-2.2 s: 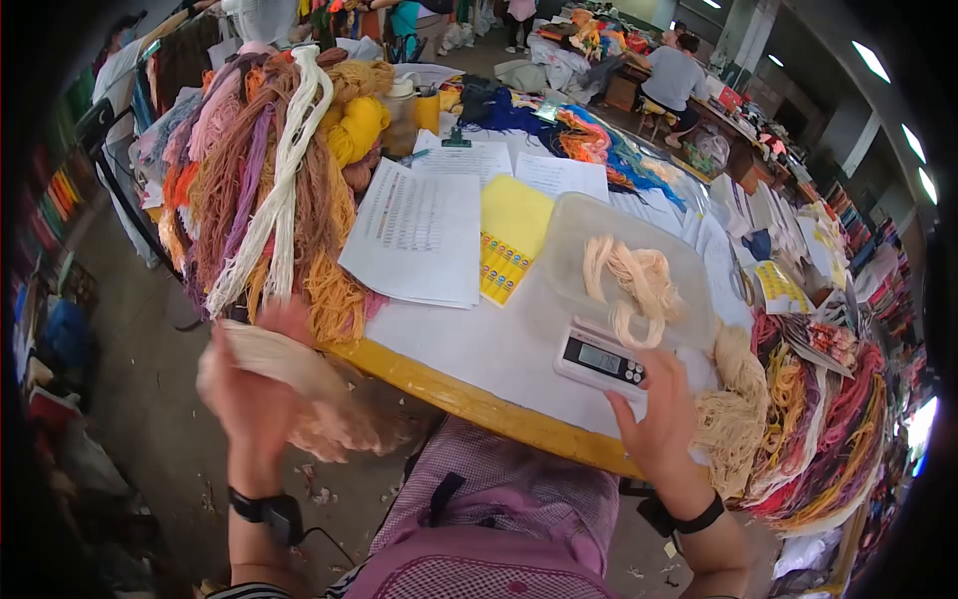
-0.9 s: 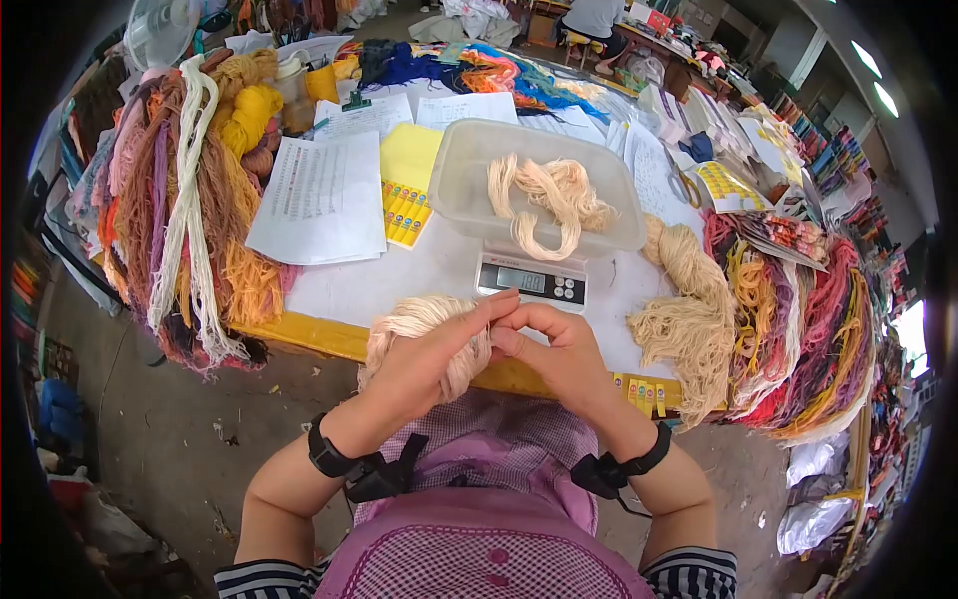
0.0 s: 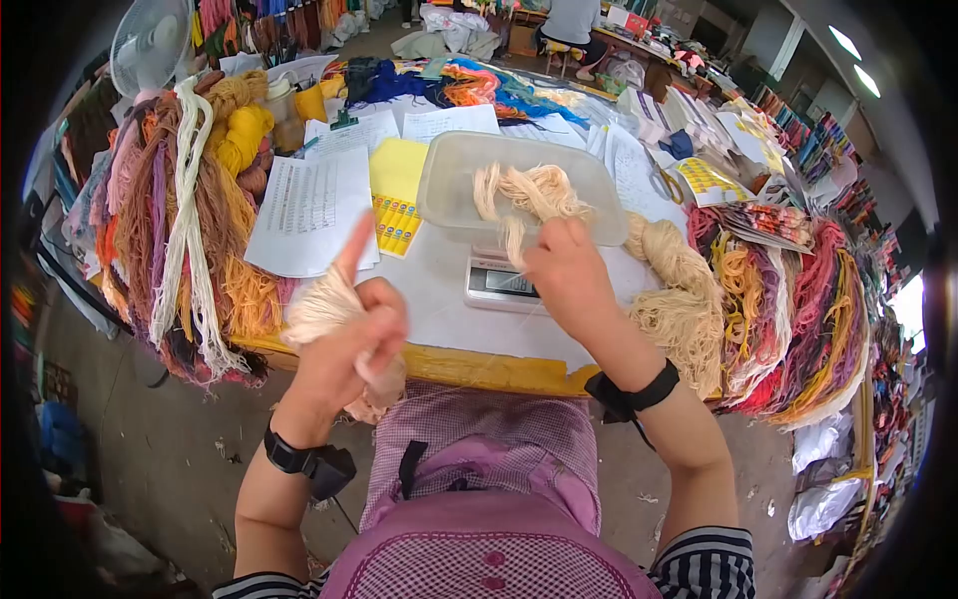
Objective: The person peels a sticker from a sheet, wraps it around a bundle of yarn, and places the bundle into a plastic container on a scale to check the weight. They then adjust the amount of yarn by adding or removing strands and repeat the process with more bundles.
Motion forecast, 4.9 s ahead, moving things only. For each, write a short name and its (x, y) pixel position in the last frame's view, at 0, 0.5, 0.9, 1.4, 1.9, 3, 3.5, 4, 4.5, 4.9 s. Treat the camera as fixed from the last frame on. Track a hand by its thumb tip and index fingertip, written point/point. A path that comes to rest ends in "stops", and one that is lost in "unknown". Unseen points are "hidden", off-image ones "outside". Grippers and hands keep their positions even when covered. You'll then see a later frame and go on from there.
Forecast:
large cream yarn hank: (329, 314) (466, 364) (463, 350) (449, 347) (429, 345) (410, 355) (407, 358) (402, 356) (409, 363) (262, 356)
small cream yarn bundle: (528, 198) (537, 270) (535, 272) (539, 261) (543, 242) (542, 252) (542, 255) (542, 258) (542, 256) (547, 310)
small yellow sticker: (653, 389) (653, 389) (652, 390) (616, 367) (499, 351) hidden hidden hidden hidden (518, 431)
left hand: (376, 320)/(370, 225) (533, 389)/(538, 356) (534, 369)/(539, 336) (522, 365)/(519, 302) (503, 367)/(502, 301) (481, 389)/(499, 366) (489, 385)/(500, 372) (488, 385)/(490, 371) (484, 386)/(506, 311) (318, 325)/(301, 249)
right hand: (530, 273)/(529, 258) (658, 383)/(673, 382) (658, 394)/(665, 389) (628, 374)/(639, 354) (514, 350)/(539, 329) (514, 362)/(504, 369) (519, 368)/(507, 377) (509, 377)/(495, 388) (510, 377)/(500, 384) (554, 471)/(552, 469)

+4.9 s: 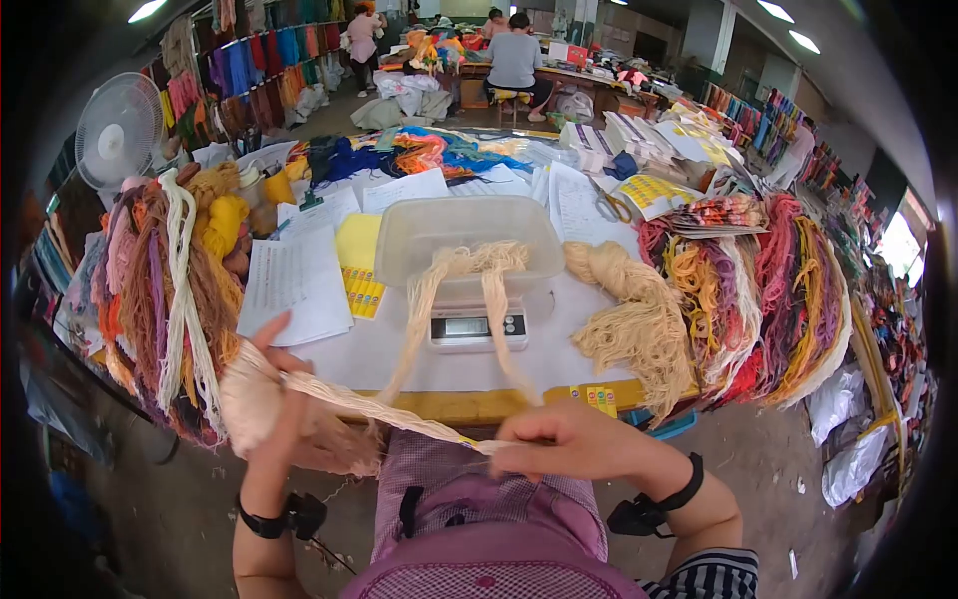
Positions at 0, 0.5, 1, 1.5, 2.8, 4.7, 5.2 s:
large cream yarn hank: (257, 401) (157, 421) (156, 478) (269, 419) (287, 379) hidden hidden
small cream yarn bundle: (501, 344) (442, 440) (446, 489) (480, 491) stops
small yellow sticker: (470, 443) (410, 445) hidden hidden hidden hidden hidden
left hand: (300, 374)/(280, 315) (172, 385)/(163, 355) (132, 437)/(129, 423) (191, 359)/(284, 333) (290, 363)/(301, 346) unknown
right hand: (502, 471)/(505, 472) (781, 447)/(758, 457) (619, 504)/(619, 497) (428, 408)/(421, 397) (321, 355)/(322, 363) unknown

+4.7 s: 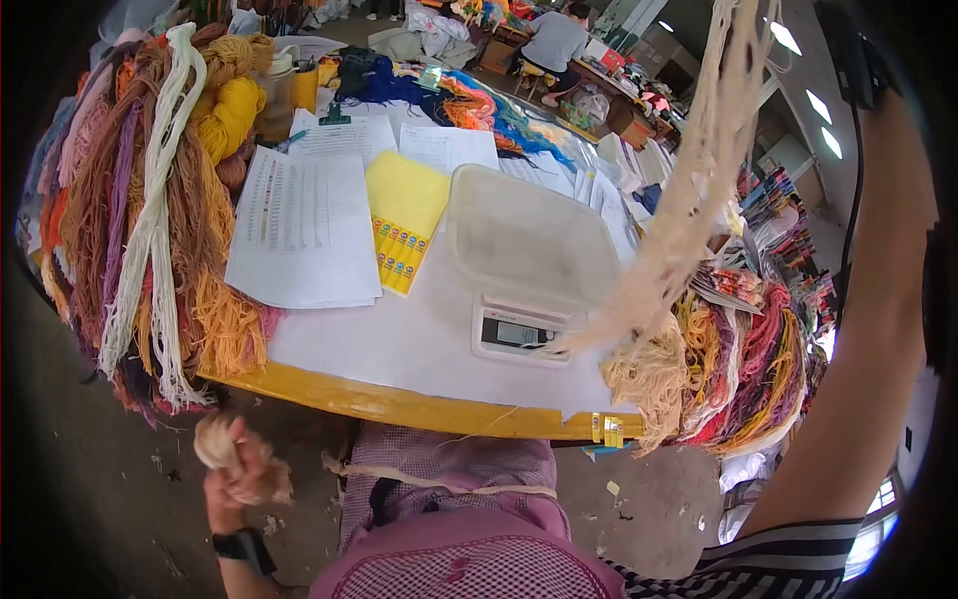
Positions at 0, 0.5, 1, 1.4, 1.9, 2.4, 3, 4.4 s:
large cream yarn hank: hidden hidden (236, 472) (175, 475) (367, 442) (478, 410) (493, 418) (255, 464)
small cream yarn bundle: hidden hidden (657, 130) (562, 220) (544, 255) stops

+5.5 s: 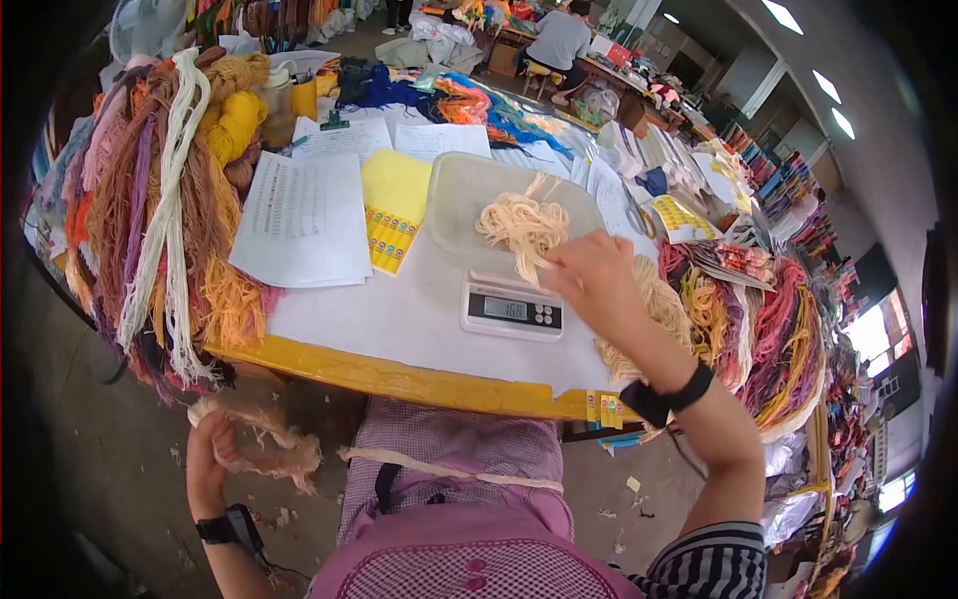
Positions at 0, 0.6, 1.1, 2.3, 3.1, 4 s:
large cream yarn hank: (239, 427) (346, 342) (412, 322) (250, 387) (333, 410) (492, 405)
small cream yarn bundle: (524, 225) (536, 235) (534, 229) (553, 234) (499, 367) (529, 342)
small yellow sticker: (618, 412) (618, 412) (618, 412) (618, 412) (618, 412) (606, 431)
left hand: (215, 409)/(214, 432) (366, 304)/(381, 326) (487, 293)/(501, 302) (158, 345)/(158, 358) (415, 464)/(378, 317) (548, 434)/(550, 366)
right hand: (553, 278)/(555, 261) (578, 287)/(576, 274) (532, 289)/(543, 282) (671, 195)/(665, 207) (474, 447)/(466, 439) (623, 425)/(621, 415)

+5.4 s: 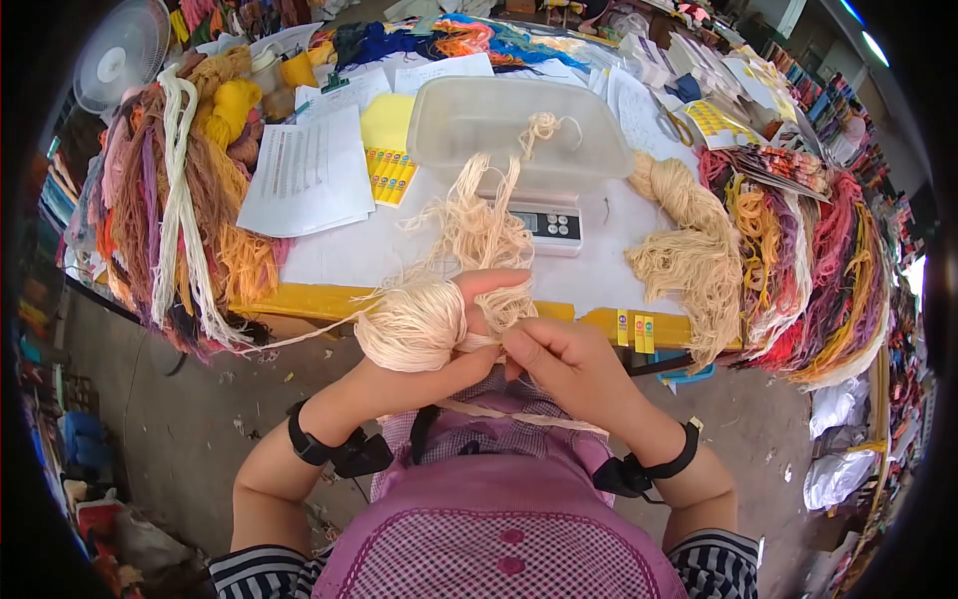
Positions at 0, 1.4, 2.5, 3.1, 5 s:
large cream yarn hank: (410, 325) (264, 367) (384, 302) (332, 316) (304, 437)
small cream yarn bundle: (486, 247) (514, 416) (496, 408) stops
left hand: (486, 358)/(513, 281) (204, 317)/(250, 289) (352, 252)/(416, 250) (316, 278)/(349, 285) (256, 418)/(261, 431)
right hand: (512, 346)/(505, 345) (643, 437)/(638, 420) (410, 307)/(410, 310) (371, 307)/(371, 294) unknown

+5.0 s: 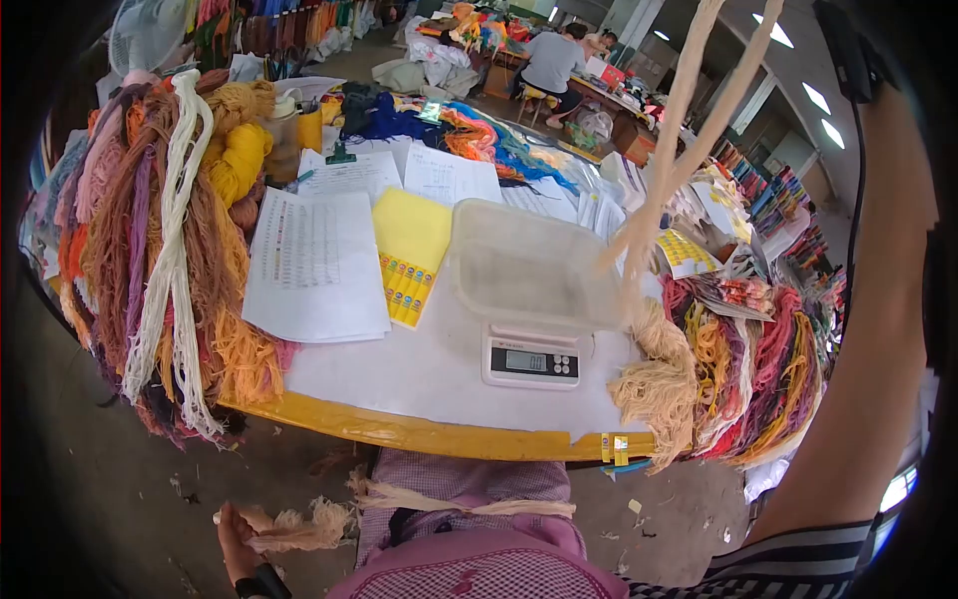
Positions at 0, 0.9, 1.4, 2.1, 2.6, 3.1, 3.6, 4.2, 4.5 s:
large cream yarn hank: (277, 527) (267, 470) (490, 459) (464, 441) (454, 440) (449, 437) (445, 442) stops
small cream yarn bundle: (666, 172) (554, 292) stops
left hand: (224, 503)/(228, 517) (198, 438)/(225, 404) (531, 439)/(534, 416) (513, 437)/(515, 434) (518, 444)/(512, 432) (508, 439)/(504, 425) (491, 425)/(495, 415) (484, 427)/(499, 411) (468, 424)/(482, 419)

